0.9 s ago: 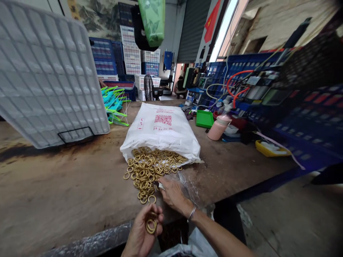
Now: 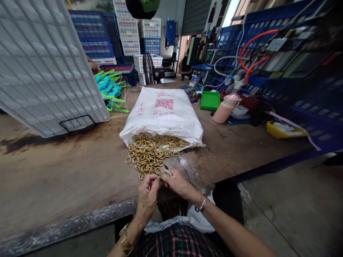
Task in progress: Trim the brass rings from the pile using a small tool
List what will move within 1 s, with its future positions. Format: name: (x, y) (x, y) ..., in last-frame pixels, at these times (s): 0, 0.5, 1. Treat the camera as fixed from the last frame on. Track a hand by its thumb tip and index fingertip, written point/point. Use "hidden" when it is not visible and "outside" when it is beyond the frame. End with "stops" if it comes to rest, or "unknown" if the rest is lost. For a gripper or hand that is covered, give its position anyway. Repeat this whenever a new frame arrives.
small thread snips: (168, 171) (169, 173) (165, 182)
right hand: (160, 173)/(164, 182) (163, 176)/(165, 181) (168, 186)/(162, 185)

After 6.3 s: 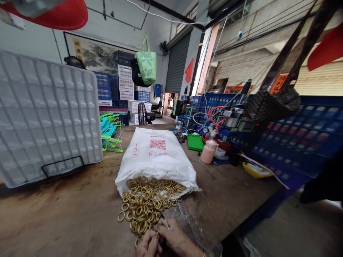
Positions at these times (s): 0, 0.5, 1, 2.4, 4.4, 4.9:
small thread snips: (165, 223) (166, 223) (169, 222) (162, 232) (164, 225) (166, 225)
right hand: (158, 228)/(159, 235) (158, 226)/(160, 234) (162, 222)/(160, 228) (167, 235)/(161, 233) (158, 231)/(156, 234) (160, 226)/(159, 229)

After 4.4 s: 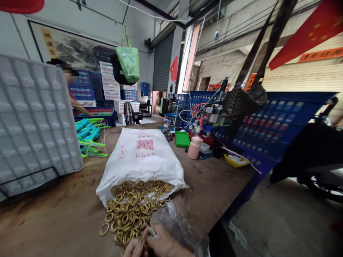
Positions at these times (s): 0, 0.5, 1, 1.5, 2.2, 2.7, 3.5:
small thread snips: (152, 231) (153, 231) (153, 228) (153, 224) (151, 230) (155, 231) (149, 247)
brass ring: (143, 238) (144, 238) (144, 245) (141, 249) (144, 255) outside outside
right hand: (146, 238)/(143, 241) (147, 233)/(146, 236) (145, 232)/(148, 240) (143, 233)/(148, 238) (142, 237)/(145, 247) (150, 234)/(148, 243) (154, 245)/(149, 245)

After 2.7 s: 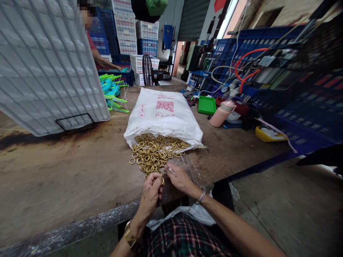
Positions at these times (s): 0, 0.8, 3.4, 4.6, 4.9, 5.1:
small thread snips: (171, 170) (165, 178) (172, 168) (178, 164) (178, 166) (177, 167)
right hand: (167, 171)/(165, 175) (169, 178)/(165, 177) (169, 169)/(171, 174) (173, 171)/(169, 172) (170, 170)/(169, 172) (170, 169)/(169, 173)

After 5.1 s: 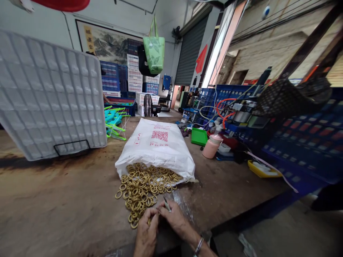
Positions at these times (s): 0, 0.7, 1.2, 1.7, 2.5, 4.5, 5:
small thread snips: (167, 204) (164, 208) (167, 211) (165, 218) (159, 223) (163, 202) (167, 207)
brass ring: (159, 213) (155, 221) (158, 221) (159, 221) (156, 224) hidden hidden
left hand: (159, 211)/(160, 218) (157, 223)/(156, 227) (161, 219)/(159, 225) (161, 220)/(159, 227) (158, 220)/(157, 231) unknown
right hand: (158, 207)/(158, 212) (155, 211)/(155, 222) (158, 212)/(161, 227) (161, 219)/(159, 227) (165, 226)/(158, 226) (162, 204)/(157, 199) (162, 205)/(159, 204)

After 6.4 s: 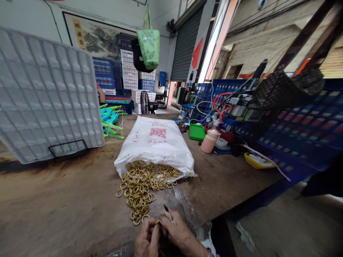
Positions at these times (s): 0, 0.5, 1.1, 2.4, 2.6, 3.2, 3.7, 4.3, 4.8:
small thread snips: (168, 213) (167, 213) (163, 210) (157, 220) (157, 200) (159, 192) (166, 204) (164, 206) (158, 221)
brass ring: (158, 223) (157, 223) (154, 224) (156, 225) (159, 226) (148, 238) hidden hidden hidden
brass ring: hidden hidden hidden hidden hidden hidden (155, 210) (156, 217) (152, 221)
left hand: (160, 223)/(161, 230) (159, 220)/(160, 230) (155, 222)/(156, 229) (159, 229)/(160, 241) (160, 227)/(163, 236) (151, 216)/(150, 223) (157, 214)/(157, 220) (159, 218)/(159, 228) (155, 217)/(153, 226)
right hand: (159, 216)/(162, 224) (157, 215)/(160, 222) (154, 215)/(155, 221) (163, 223)/(158, 222) (160, 205)/(156, 203) (156, 195)/(154, 197) (157, 209)/(157, 211) (157, 211)/(160, 220) (162, 226)/(158, 229)

